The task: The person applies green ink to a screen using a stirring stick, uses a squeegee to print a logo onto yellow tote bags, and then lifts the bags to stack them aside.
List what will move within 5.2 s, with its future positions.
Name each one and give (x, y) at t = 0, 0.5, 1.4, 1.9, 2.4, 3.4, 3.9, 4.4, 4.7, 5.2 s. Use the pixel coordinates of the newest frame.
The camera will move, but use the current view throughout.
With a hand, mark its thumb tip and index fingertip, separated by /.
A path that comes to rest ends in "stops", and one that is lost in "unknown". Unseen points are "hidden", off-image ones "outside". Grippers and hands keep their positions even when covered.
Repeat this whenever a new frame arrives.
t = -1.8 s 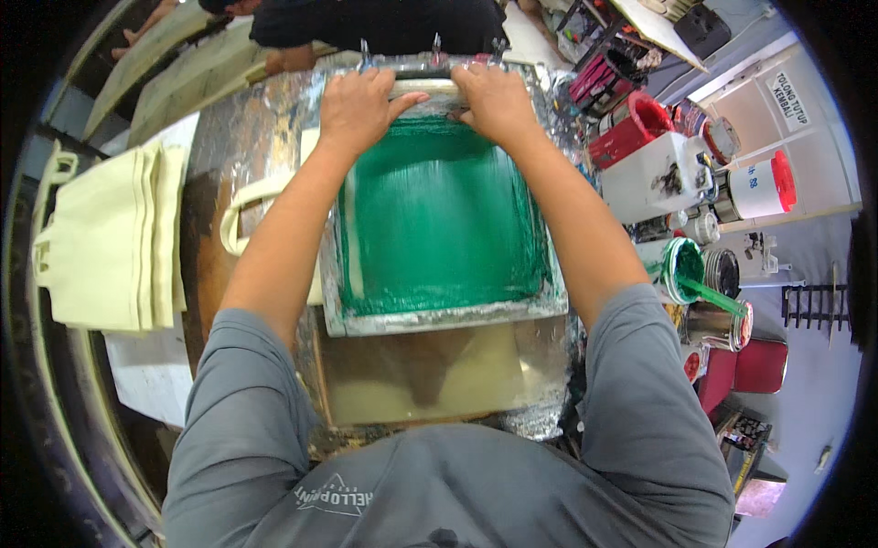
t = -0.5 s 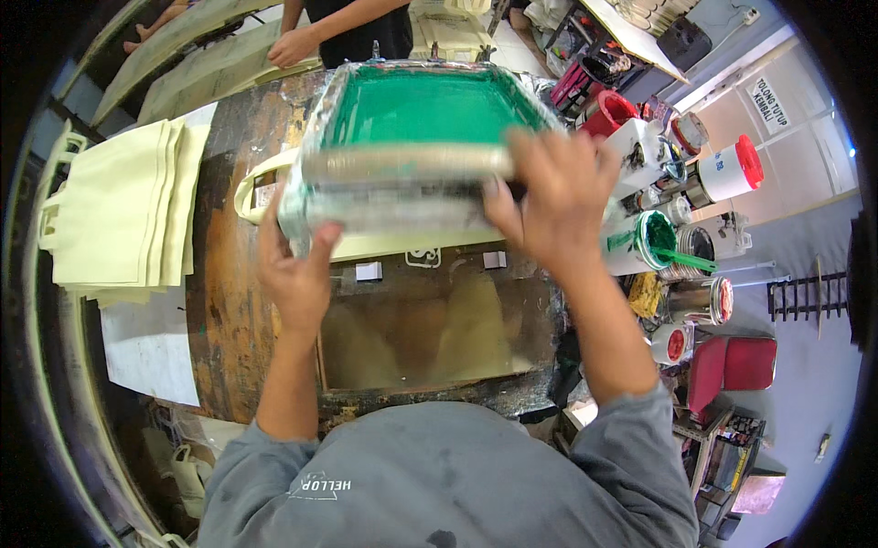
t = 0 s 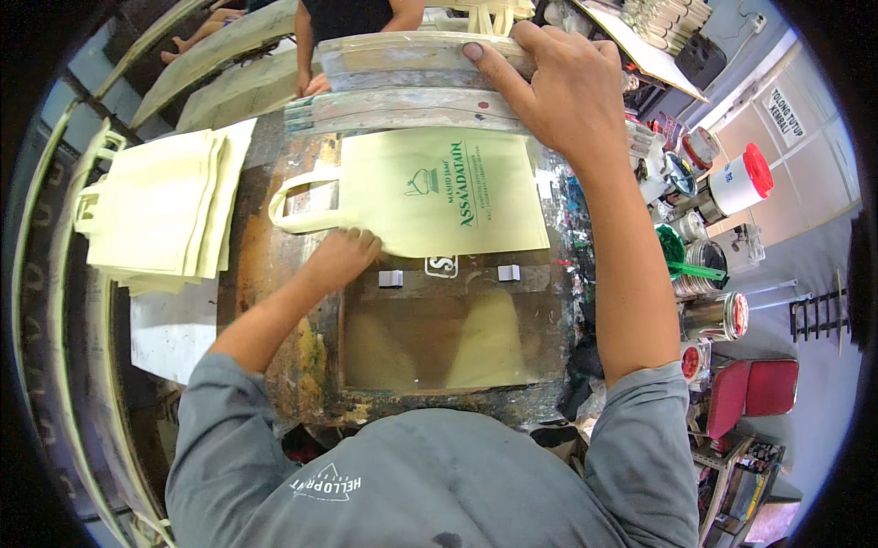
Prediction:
wooden squeegee: (432, 59) (428, 68) (429, 63) (424, 59) (425, 59) (427, 36) (415, 36) (393, 30) (402, 36) (413, 46)
printing screen frame with green ink: (432, 110) (427, 114) (439, 112) (426, 108) (425, 106) (435, 85) (443, 86) (438, 69) (421, 78) (427, 77)
yellow tote bag: (436, 195) (325, 204) (208, 15) (208, 15) hidden hidden hidden hidden hidden hidden
yellow tote bag: (144, 205) (144, 205) (156, 207) (147, 201) (151, 200) (401, 199) (436, 195) (444, 207) (448, 209) (440, 200)
left hand: (360, 255)/(369, 241) (215, 177)/(220, 165) (202, 241)/(193, 246) (185, 236)/(187, 236) (183, 229)/(182, 232) (503, 219)/(504, 217) (503, 183)/(498, 167) (429, 171)/(428, 126) (438, 173)/(432, 127) (360, 245)/(350, 226)
right hand: (469, 59)/(522, 55) (485, 65)/(526, 53) (490, 57)/(532, 55) (478, 60)/(524, 61) (476, 58)/(522, 60) (467, 22)/(520, 41) (469, 17)/(520, 48) (464, 2)/(521, 40) (466, 13)/(513, 42) (473, 24)/(529, 36)

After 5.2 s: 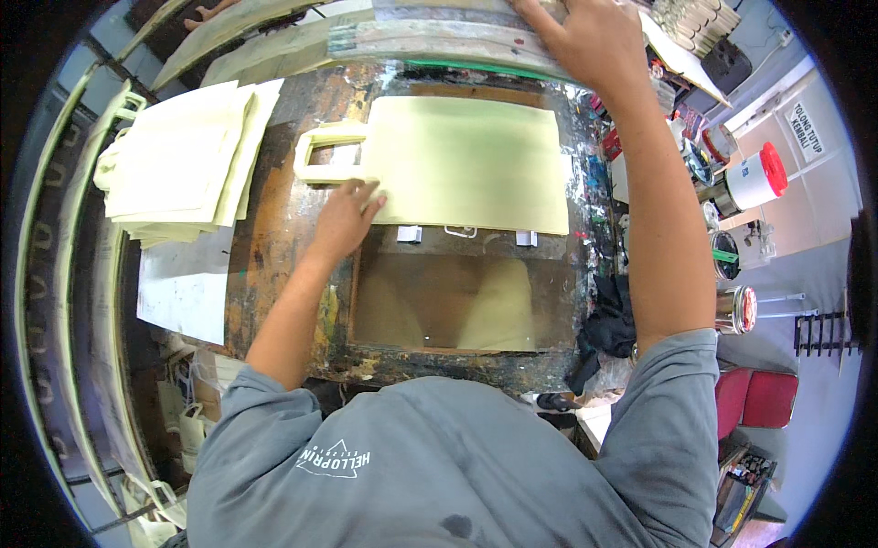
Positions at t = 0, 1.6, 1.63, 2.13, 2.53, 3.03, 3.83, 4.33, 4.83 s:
wooden squeegee: (453, 8) (462, 191) (462, 184) (466, 78) (463, 72) (472, 110) (460, 229) (465, 111) (468, 37)
printing screen frame with green ink: (460, 44) (479, 165) (481, 164) (479, 178) (475, 177) (475, 177) (478, 159) (471, 113) (461, 82)
yellow tote bag: (464, 164) (371, 143) (371, 143) (371, 143) (371, 143) (371, 143) (371, 143) (371, 143) (467, 159)
left hand: (381, 200)/(373, 183) (421, 267)/(371, 211) (421, 268)/(371, 211) (416, 274)/(368, 214) (452, 82)/(427, 46) (466, 113)/(431, 106) (404, 265)/(375, 217) (403, 196)/(352, 142) (376, 211)/(383, 199)
right hand: outside/(560, 10) (504, 209)/(511, 181) (503, 201)/(511, 174) (497, 99)/(498, 71) (491, 88)/(489, 63) (501, 127)/(502, 104) (498, 253)/(505, 227) (493, 131)/(552, 115) (496, 37)/(545, 33)

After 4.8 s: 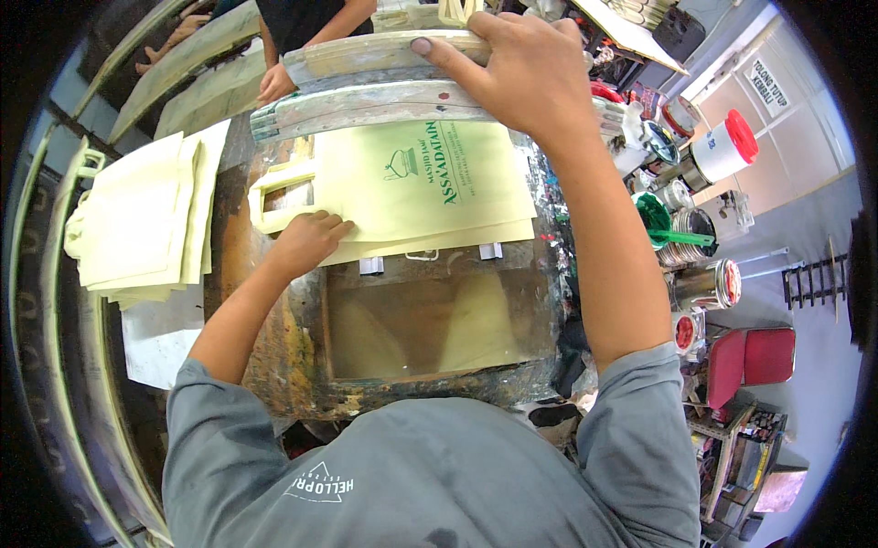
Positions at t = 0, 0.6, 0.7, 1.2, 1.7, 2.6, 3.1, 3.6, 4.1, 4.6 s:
wooden squeegee: (395, 58) (385, 41) (392, 36) (411, 120) (424, 176) (408, 92) (422, 155) (418, 241) (403, 89) (398, 40)
printing screen frame with green ink: (398, 104) (392, 91) (398, 79) (386, 71) (427, 169) (426, 174) (426, 174) (426, 174) (411, 137) (401, 88)
yellow tote bag: (418, 181) (233, 185) (212, 73) (212, 73) (212, 73) hidden hidden hidden hidden hidden
yellow tote bag: (439, 242) (439, 242) (439, 242) (416, 185) (317, 194) (317, 194) (317, 194) (317, 194) (317, 194) (420, 184)
left hand: (337, 244)/(342, 230) (125, 235)/(132, 199) (239, 218)/(228, 174) (468, 255)/(428, 186) (382, 280)/(338, 238) (401, 121)/(364, 71) (416, 164)/(376, 158) (379, 280)/(335, 242) (357, 249)/(339, 198) (340, 208)/(331, 208)
right hand: (423, 54)/(480, 38) (415, 35)/(472, 24) (420, 23)/(482, 28) (408, 1)/(482, 36) (474, 212)/(483, 167) (444, 101)/(439, 73) (459, 172)/(456, 141) (458, 250)/(468, 227) (435, 90)/(495, 81) (428, 33)/(489, 34)

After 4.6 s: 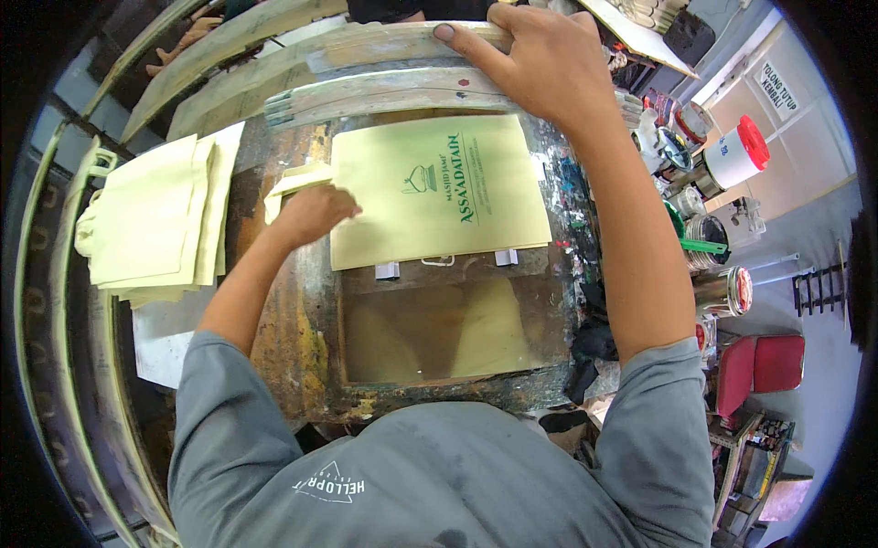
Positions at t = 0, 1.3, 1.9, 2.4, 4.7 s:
wooden squeegee: (416, 45) (406, 34) (424, 119) (434, 169) (425, 246)
printing screen frame with green ink: (418, 93) (405, 84) (411, 65) (443, 174) (440, 174)
yellow tote bag: (436, 189) (227, 173) (243, 72) (243, 72) hidden
yellow tote bag: hidden (438, 178) (437, 190) (334, 198) (334, 198)
left hand: (356, 213)/(346, 212) (120, 199)/(123, 192) (492, 288)/(490, 227) (394, 273)/(346, 226) (386, 300)/(338, 242)
right hand: (446, 39)/(506, 41) (436, 19)/(496, 28) outside/(495, 40) (483, 197)/(498, 152) (473, 256)/(470, 233)

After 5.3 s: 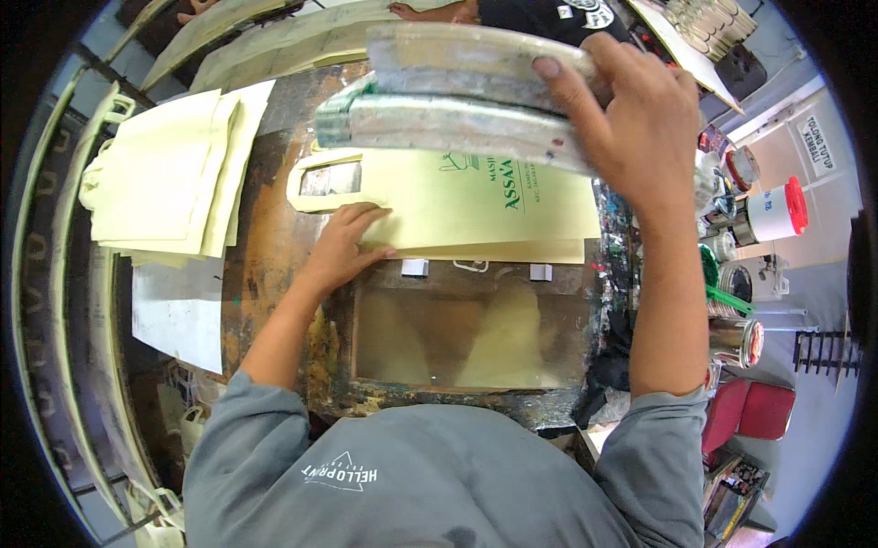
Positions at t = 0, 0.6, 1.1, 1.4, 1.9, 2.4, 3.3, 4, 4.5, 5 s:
wooden squeegee: (477, 66) (500, 36) (494, 14) (453, 13) (524, 35) outside hidden (637, 39) (682, 19) (609, 61)
printing screen frame with green ink: (466, 126) (486, 95) (493, 69) (466, 69) (477, 92) (532, 55) (575, 56) (556, 81) (579, 45) (537, 83)
yellow tote bag: (473, 199) (440, 164) (258, 79) (258, 79) (258, 79) hidden hidden hidden hidden hidden
yellow tote bag: (494, 253) (494, 253) (494, 253) (483, 184) (464, 182) stops
left hand: (393, 249)/(389, 213) (277, 149)/(287, 131) (471, 284)/(472, 219) (524, 314)/(518, 245) (401, 143)/(317, 92) (437, 311)/(422, 278) (420, 326)/(399, 290) (436, 344)/(412, 307) (406, 373)/(381, 329) (400, 295)/(376, 219)
right hand: (540, 70)/(592, 71) (552, 38)/(597, 41) outside/(603, 44) outside/(584, 38) (587, 43)/(612, 26) (612, 15)/(628, 1) (672, 77)/(667, 40) (667, 55)/(690, 77) (717, 45)/(736, 42) (663, 80)/(668, 61)

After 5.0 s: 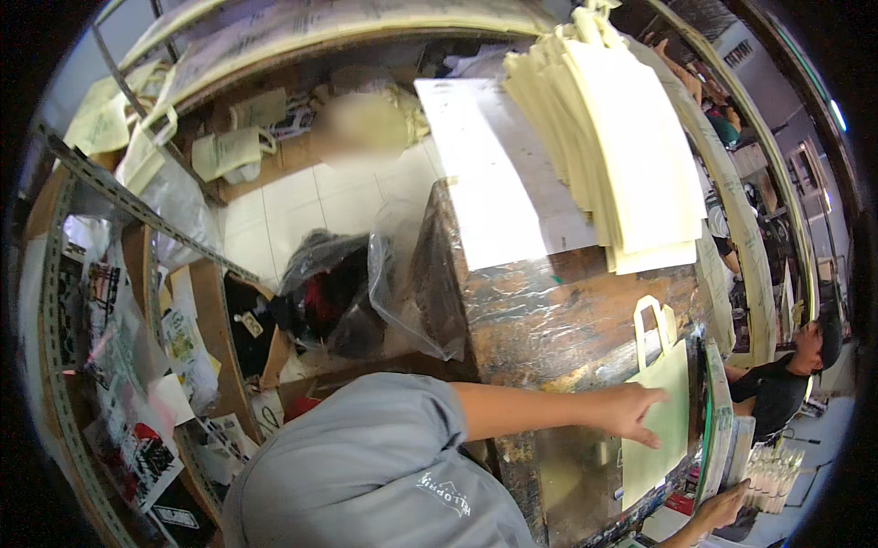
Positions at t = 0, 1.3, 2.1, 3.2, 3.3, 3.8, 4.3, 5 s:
wooden squeegee: (738, 456) (691, 398) (687, 412) (756, 438) (760, 438) (760, 427) (757, 427) (765, 428)
printing screen frame with green ink: (715, 425) (649, 427) (651, 435) (730, 442) (735, 438) (738, 425) (733, 423) (741, 424)
yellow tote bag: (656, 425) (656, 425) (656, 425) (656, 425) (650, 428) (672, 419) (695, 257) (695, 257)
left hand: (650, 453)/(659, 398) (585, 438)/(616, 382) (685, 413)/(689, 387) (625, 400)/(651, 381) (618, 395)/(643, 381) (699, 333)/(707, 343) (614, 227)/(625, 170) (637, 193)/(629, 188)
right hand: (740, 487)/(747, 482) (683, 425)/(701, 420) (674, 430)/(693, 424) (753, 459)/(750, 475) (758, 458)/(753, 473) (762, 456)/(754, 471) stops

